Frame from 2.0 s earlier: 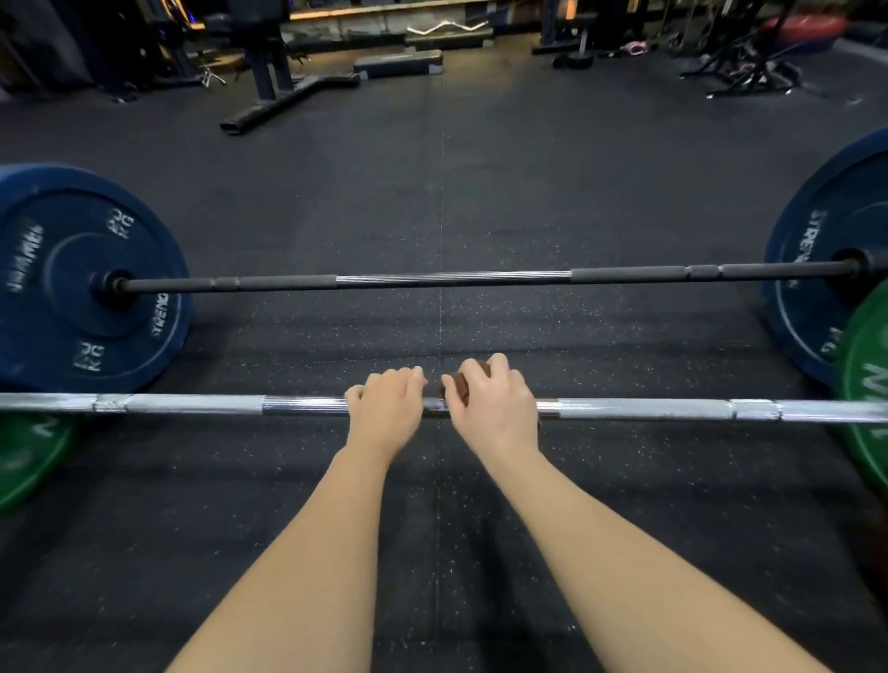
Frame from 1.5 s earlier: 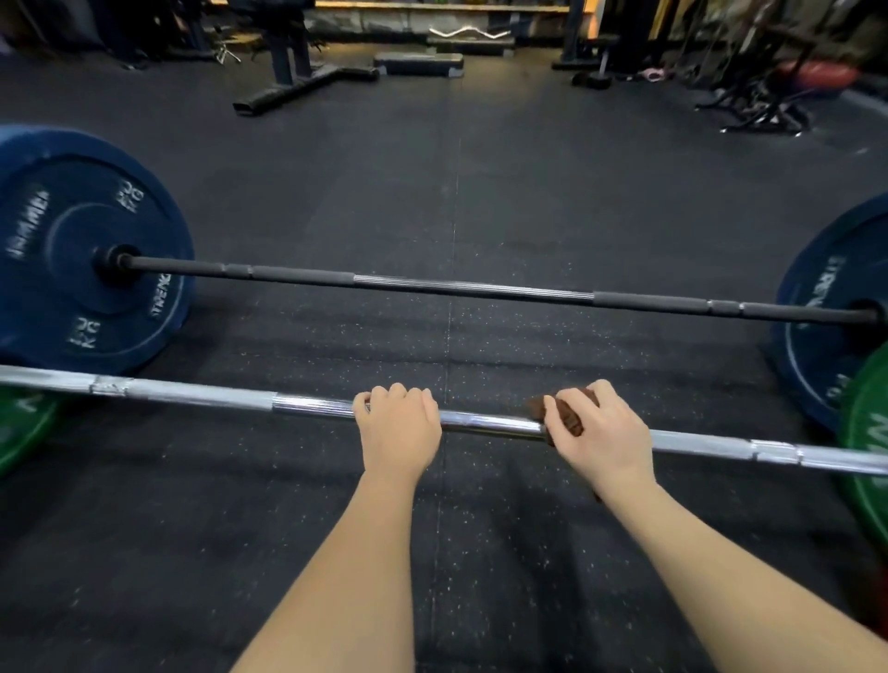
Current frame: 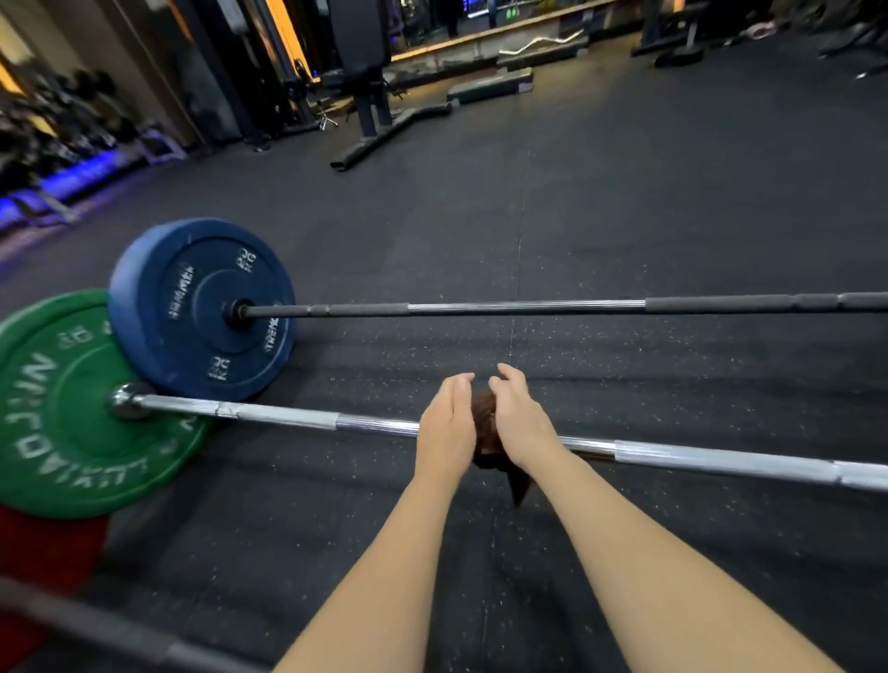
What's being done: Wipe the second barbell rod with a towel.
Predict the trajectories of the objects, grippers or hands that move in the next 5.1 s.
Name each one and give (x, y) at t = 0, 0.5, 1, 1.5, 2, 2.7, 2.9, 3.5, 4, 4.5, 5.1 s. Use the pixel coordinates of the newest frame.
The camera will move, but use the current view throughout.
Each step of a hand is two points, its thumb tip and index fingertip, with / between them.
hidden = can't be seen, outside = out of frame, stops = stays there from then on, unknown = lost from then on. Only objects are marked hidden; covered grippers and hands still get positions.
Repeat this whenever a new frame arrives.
brown towel: (487, 430) (534, 426) (477, 430) (513, 434) (500, 439) (483, 428) (431, 422) (479, 435) (429, 426) (416, 423) (424, 429)
left hand: (460, 385)/(479, 381) (525, 408)/(526, 399) (448, 403)/(442, 404) (508, 414)/(492, 410) (477, 408)/(469, 417) (489, 432)/(467, 412) (434, 418)/(415, 406) (482, 433)/(462, 411) (428, 421)/(409, 408) (416, 420)/(399, 405) (420, 418)/(401, 409)
right hand: (496, 378)/(498, 365) (577, 438)/(569, 443) (579, 435)/(570, 440) (570, 428)/(570, 434) (578, 431)/(576, 437) (584, 435)/(580, 452) (584, 442)/(574, 453) (606, 467)/(580, 458) (479, 423)/(477, 429) (483, 423)/(480, 431) (488, 426)/(481, 436)

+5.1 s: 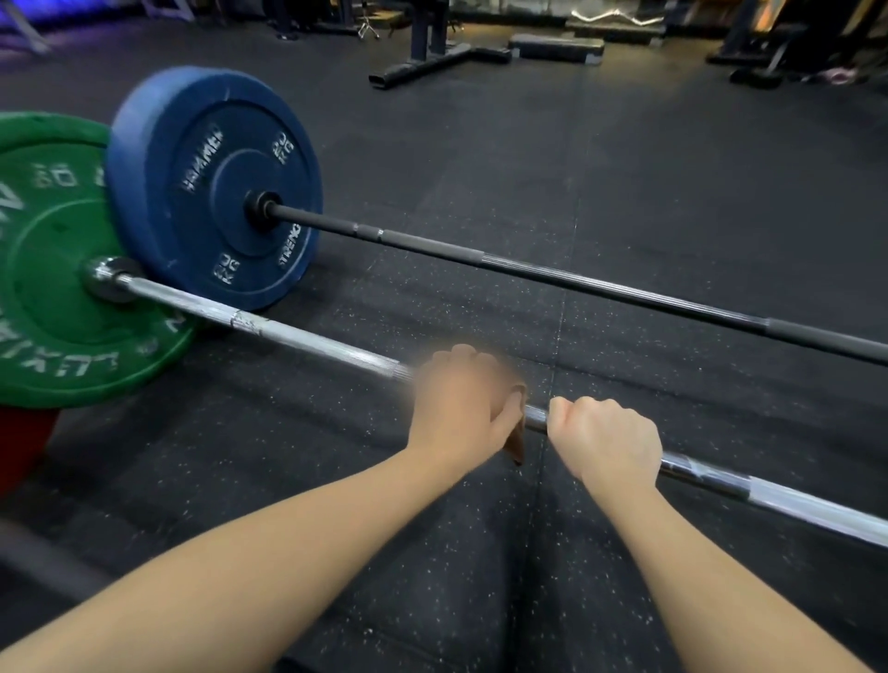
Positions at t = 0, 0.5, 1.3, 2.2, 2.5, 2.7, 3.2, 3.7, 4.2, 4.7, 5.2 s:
brown towel: (511, 407) (427, 381) (387, 355) (363, 351) (409, 363) (387, 357) (369, 350) (337, 339) (384, 362) (329, 341) (347, 346)
left hand: (511, 393)/(483, 376) (421, 353)/(394, 343) (386, 360)/(365, 343) (358, 347)/(334, 334) (409, 366)/(391, 348) (386, 370)/(371, 345) (371, 348)/(350, 339) (334, 325)/(317, 320) (390, 343)/(373, 345) (336, 313)/(325, 325) (351, 336)/(352, 330)
right hand: (589, 421)/(580, 432) (590, 423)/(581, 439) (589, 425)/(581, 439) (591, 428)/(586, 443) (534, 380)/(538, 412) (464, 378)/(453, 383) (461, 385)/(451, 392) (457, 381)/(452, 393) (447, 374)/(451, 394) (456, 383)/(452, 395) (454, 379)/(452, 395)

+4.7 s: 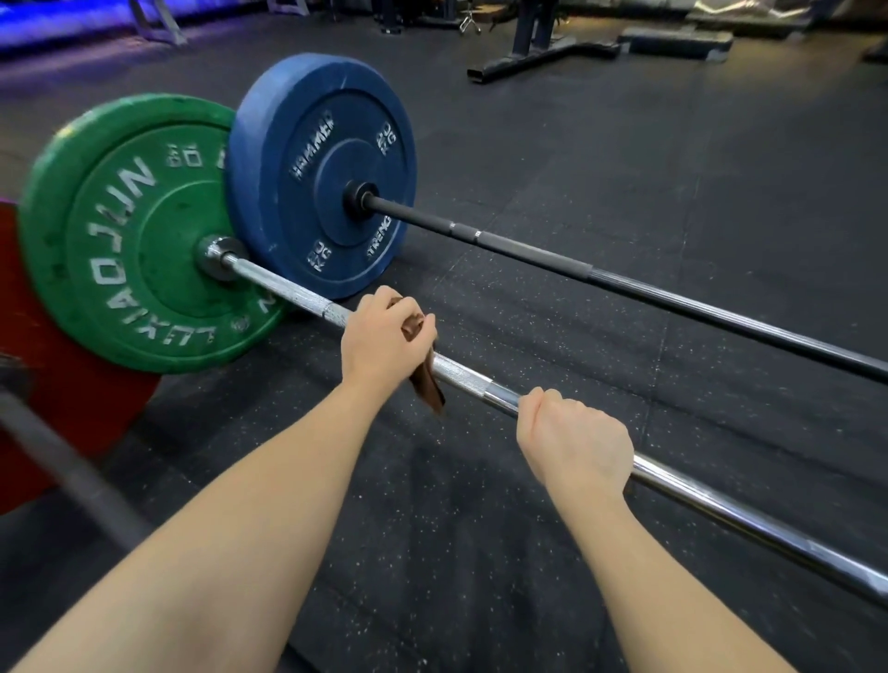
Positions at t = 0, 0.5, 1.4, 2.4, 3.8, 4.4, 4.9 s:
brown towel: (418, 347) (438, 356) (440, 361) (379, 330) (350, 318) (363, 318) (445, 338)
left hand: (429, 318)/(416, 329) (444, 346)/(444, 339) (447, 349)/(443, 346) (383, 328)/(375, 320) (354, 299)/(355, 294) (365, 290)/(363, 294) (452, 329)/(441, 333)
right hand: (555, 414)/(549, 428) (553, 410)/(548, 428) (555, 410)/(546, 426) (559, 406)/(549, 430) (554, 407)/(550, 435) (532, 398)/(514, 399) (529, 396)/(512, 391)

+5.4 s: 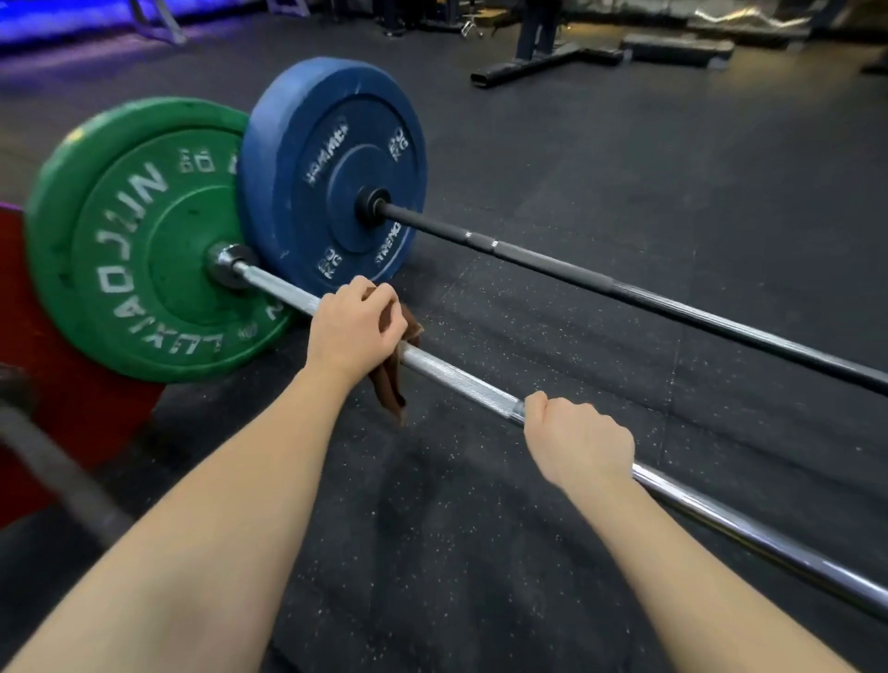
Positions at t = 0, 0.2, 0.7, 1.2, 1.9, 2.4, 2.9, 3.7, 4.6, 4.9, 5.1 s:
brown towel: (394, 340) (393, 336) (348, 316) (356, 304) (319, 302) (330, 307) (314, 296) (283, 286) (279, 285) (288, 282) (295, 286)
left hand: (394, 309)/(386, 311) (398, 316)/(390, 318) (339, 280)/(332, 282) (366, 301)/(361, 300) (322, 277)/(318, 278) (330, 288)/(328, 282) (313, 281)/(311, 277) (276, 254)/(274, 250) (275, 253)/(274, 250) (299, 263)/(287, 255) (301, 275)/(293, 261)
right hand: (564, 428)/(542, 409) (524, 396)/(513, 401) (449, 348)/(450, 361) (442, 342)/(453, 379) (446, 345)/(453, 370) (447, 346)/(456, 370) (445, 345)/(457, 373) (446, 350)/(453, 367) (444, 346)/(454, 379) stops

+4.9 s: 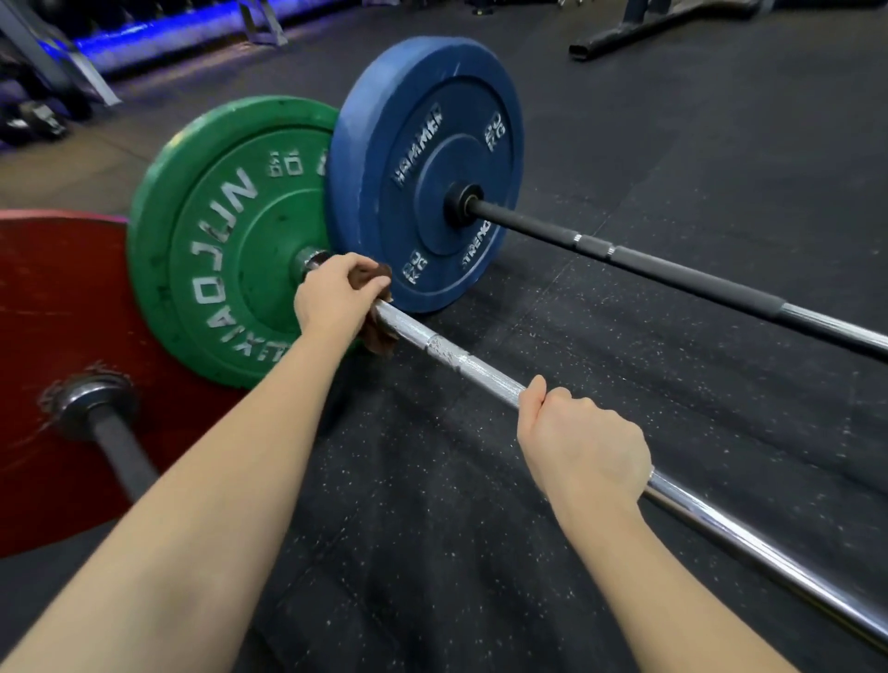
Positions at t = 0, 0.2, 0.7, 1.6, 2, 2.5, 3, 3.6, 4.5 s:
brown towel: (372, 294) (380, 300) (364, 288) (399, 349) (395, 327) (412, 335) (390, 311) (355, 314) (396, 322)
left hand: (384, 274)/(372, 264) (386, 288)/(378, 272) (354, 260)/(353, 252) (354, 316)/(397, 313) (368, 255)/(391, 292) (395, 281)/(394, 311) (379, 278)/(386, 282) (335, 257)/(335, 282) (373, 262)/(380, 302)

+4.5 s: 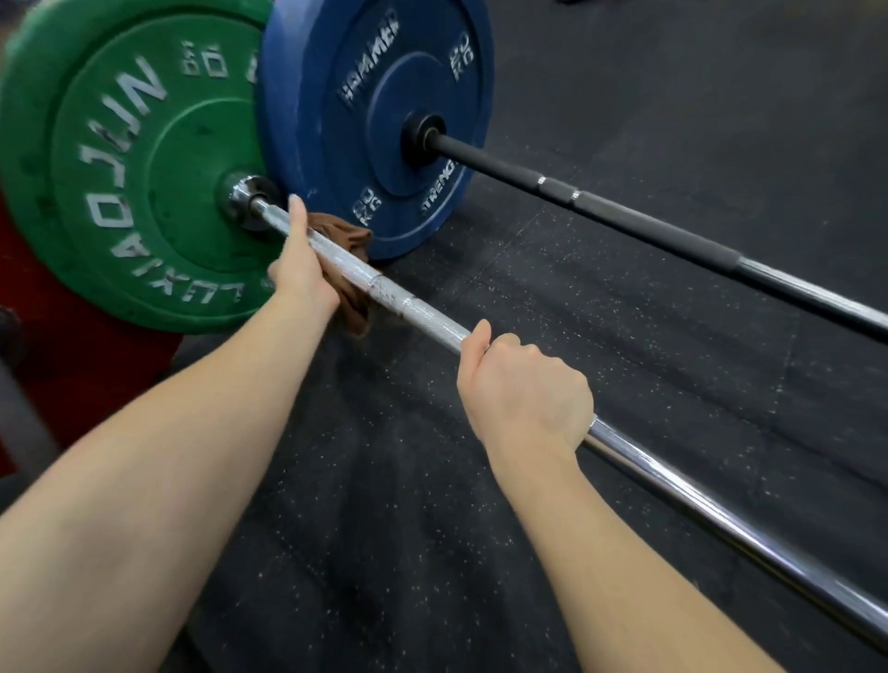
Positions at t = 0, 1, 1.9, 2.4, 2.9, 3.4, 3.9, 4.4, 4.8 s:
brown towel: (341, 264) (384, 284) (401, 307) (444, 327) (460, 350) (473, 370) (459, 336) (563, 429) (473, 384)
left hand: (312, 190)/(325, 241) (274, 225)/(365, 242) (358, 219)/(391, 271) (398, 258)/(425, 302) (418, 267)/(442, 312) (442, 271)/(450, 322) (413, 264)/(428, 309) (549, 330)/(544, 385) (466, 294)/(460, 341)
right hand: (491, 323)/(509, 373) (490, 322)/(506, 369) (489, 323)/(507, 372) (490, 321)/(507, 371) (539, 422)/(588, 424) (549, 438)/(597, 429) (585, 439)/(635, 439) (599, 447)/(623, 435) (589, 445)/(636, 446)

